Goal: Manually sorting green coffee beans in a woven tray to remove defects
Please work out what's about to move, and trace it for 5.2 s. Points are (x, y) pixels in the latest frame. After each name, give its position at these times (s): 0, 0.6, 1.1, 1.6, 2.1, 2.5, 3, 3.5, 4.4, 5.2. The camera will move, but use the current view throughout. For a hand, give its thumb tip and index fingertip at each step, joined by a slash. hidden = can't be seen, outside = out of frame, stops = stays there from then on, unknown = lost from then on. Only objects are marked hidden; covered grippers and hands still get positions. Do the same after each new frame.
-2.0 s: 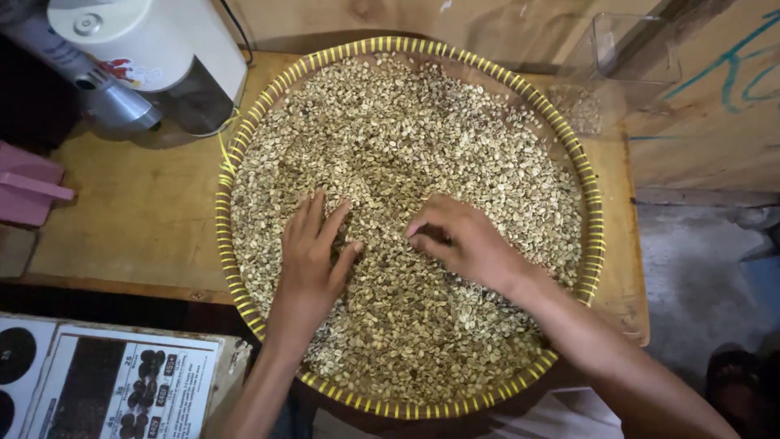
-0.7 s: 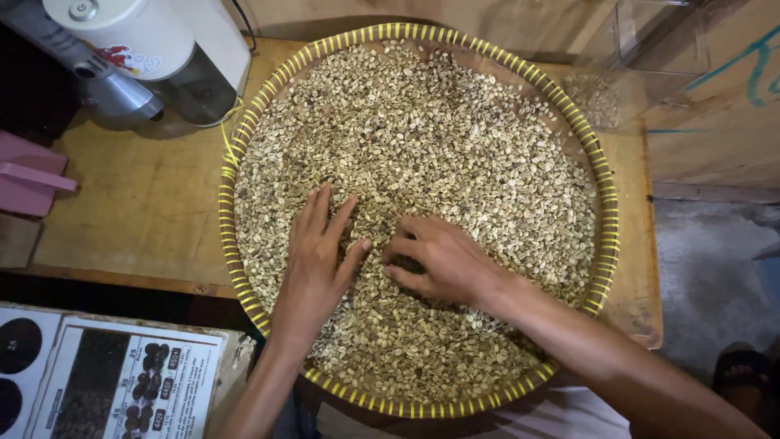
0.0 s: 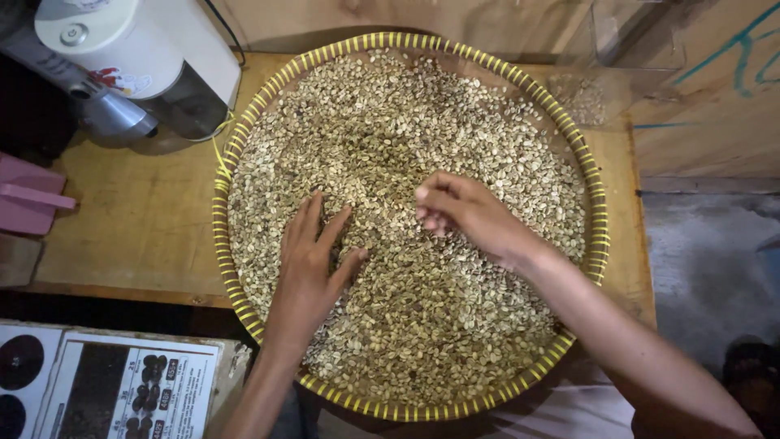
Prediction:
pale green coffee bean: hidden hidden hidden hidden hidden hidden (413, 238) (405, 210) hidden hidden
left hand: (365, 251)/(347, 211) (333, 234)/(331, 207) (343, 238)/(326, 199) (396, 294)/(413, 269) (384, 277)/(380, 270) (381, 274)/(376, 261) (365, 251)/(365, 236) (364, 261)/(367, 230) (354, 258)/(360, 245) (346, 248)/(348, 242)
right hand: (426, 191)/(417, 205) (413, 192)/(397, 183) (406, 199)/(390, 182) (405, 203)/(400, 204) (420, 266)/(400, 253) (414, 276)/(398, 269) (418, 240)/(413, 246) (405, 203)/(407, 223) (380, 261)/(378, 251) (388, 266)/(375, 268)

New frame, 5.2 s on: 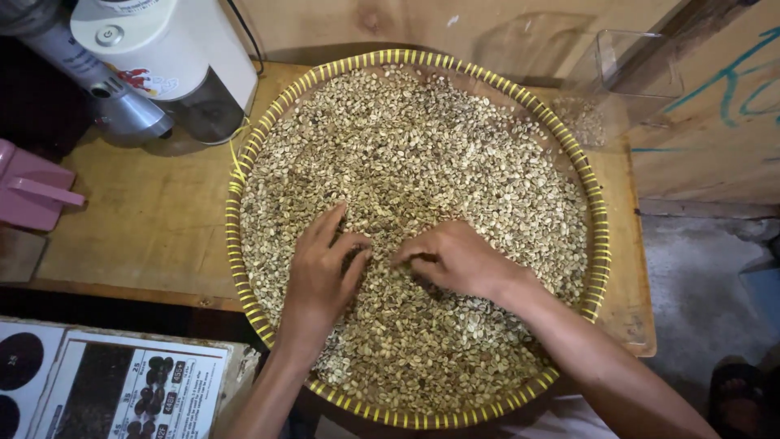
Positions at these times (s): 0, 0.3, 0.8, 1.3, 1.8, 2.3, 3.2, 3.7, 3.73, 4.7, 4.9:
left hand: (364, 252)/(367, 246) (364, 253)/(367, 248) (369, 257)/(371, 244) (371, 257)/(377, 245) (383, 266)/(391, 260) (386, 266)/(394, 260) (372, 257)/(372, 246) (371, 255)/(375, 238) (373, 255)/(377, 239) (375, 261)/(379, 255) (378, 262)/(383, 256)
right hand: (407, 270)/(393, 271) (411, 257)/(404, 258) (409, 266)/(395, 259) (431, 236)/(412, 232) (419, 257)/(410, 253) (414, 258)/(408, 256) (424, 253)/(401, 244) (437, 237)/(422, 229) (432, 240)/(417, 232) (403, 261)/(400, 259) (398, 266)/(395, 254)

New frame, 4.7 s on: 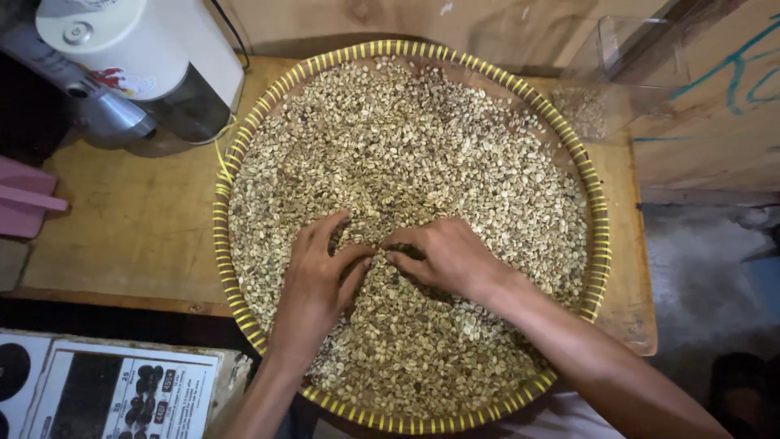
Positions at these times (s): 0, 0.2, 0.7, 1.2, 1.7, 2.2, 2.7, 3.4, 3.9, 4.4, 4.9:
pale green coffee bean: hidden hidden hidden hidden hidden hidden hidden hidden (414, 239) (421, 224) hidden
left hand: (366, 264)/(371, 258) (370, 264)/(374, 258) (371, 264)/(373, 258) (371, 266)/(373, 260) (366, 266)/(368, 258) (370, 266)/(374, 250) (388, 280)/(390, 273) (399, 283)/(411, 254) (396, 281)/(403, 252) (398, 282)/(405, 258) (395, 282)/(402, 258)
right hand: (395, 263)/(392, 261) (391, 268)/(387, 255) (394, 274)/(388, 260) (397, 283)/(396, 268) (426, 203)/(421, 215) (475, 164)/(446, 162) (471, 165)/(449, 177) (424, 226)/(409, 225) (420, 244)/(404, 239) (434, 219)/(421, 229) (435, 222)/(432, 220)

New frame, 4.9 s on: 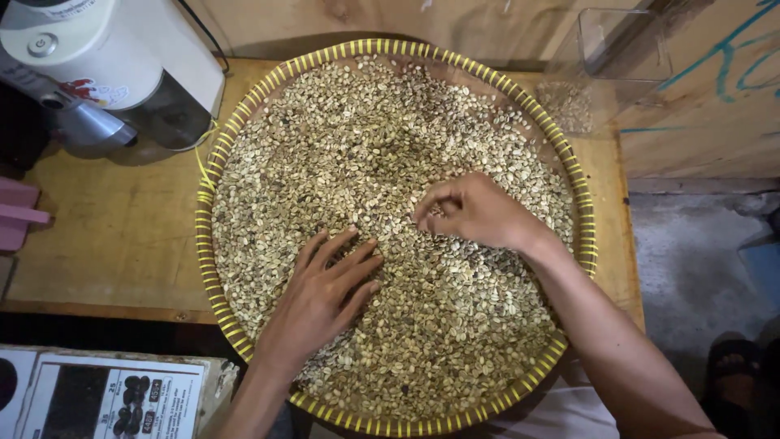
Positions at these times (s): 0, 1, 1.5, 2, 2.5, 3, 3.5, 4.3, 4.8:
left hand: (377, 288)/(385, 263) (367, 284)/(371, 264) (362, 270)/(366, 244) (364, 271)/(361, 243) (359, 271)/(355, 260) (367, 274)/(370, 255) (362, 267)/(363, 248) (372, 279)/(376, 266) (371, 280)/(375, 262)
right hand: (415, 227)/(413, 224) (427, 194)/(415, 197) (391, 248)/(390, 243) (385, 240)/(375, 234) (400, 224)/(386, 217) (401, 221)/(390, 221) (405, 238)/(393, 233) (400, 262)/(390, 252) (408, 233)/(401, 232)

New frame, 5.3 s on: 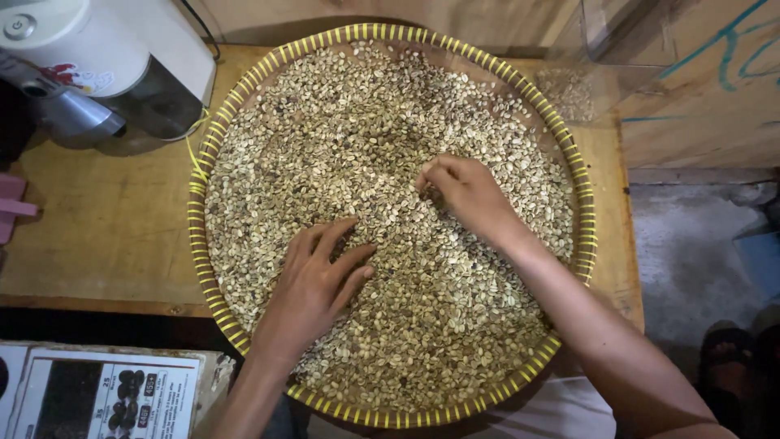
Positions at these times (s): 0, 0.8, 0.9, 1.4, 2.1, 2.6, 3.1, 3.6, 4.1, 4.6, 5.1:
left hand: (372, 272)/(371, 256) (359, 261)/(364, 230) (366, 267)/(367, 234) (367, 272)/(369, 262) (361, 263)/(360, 241) (363, 265)/(360, 240) (361, 264)/(365, 242) (361, 265)/(365, 244) (358, 265)/(366, 248) (365, 270)/(362, 264) (349, 257)/(347, 249)
right hand: (428, 172)/(418, 194) (427, 208)/(405, 197) (413, 209)/(393, 199) (406, 225)/(387, 224) (405, 224)/(385, 219) (387, 221)/(372, 209) (388, 221)/(371, 215) (372, 235)/(368, 235) (376, 243)/(375, 238) (415, 182)/(402, 203) (405, 180)/(400, 202)

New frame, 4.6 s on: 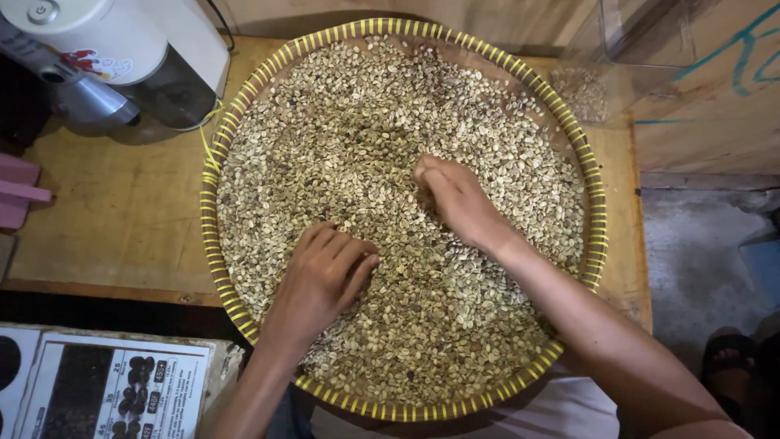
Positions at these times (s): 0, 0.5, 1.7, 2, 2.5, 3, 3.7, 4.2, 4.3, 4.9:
left hand: (377, 264)/(374, 258) (361, 250)/(359, 242) (361, 257)/(369, 244) (373, 266)/(379, 250) (359, 252)/(363, 236) (368, 254)/(363, 232) (363, 254)/(365, 246) (362, 254)/(364, 248) (361, 253)/(365, 244) (367, 252)/(369, 237)
right hand: (429, 178)/(415, 198) (419, 176)/(413, 198) (411, 221)/(412, 209) (417, 255)/(413, 242) (399, 229)/(394, 222) (417, 257)/(406, 236) (393, 267)/(392, 261) (408, 236)/(402, 232) (418, 219)/(414, 215) (452, 169)/(446, 192)

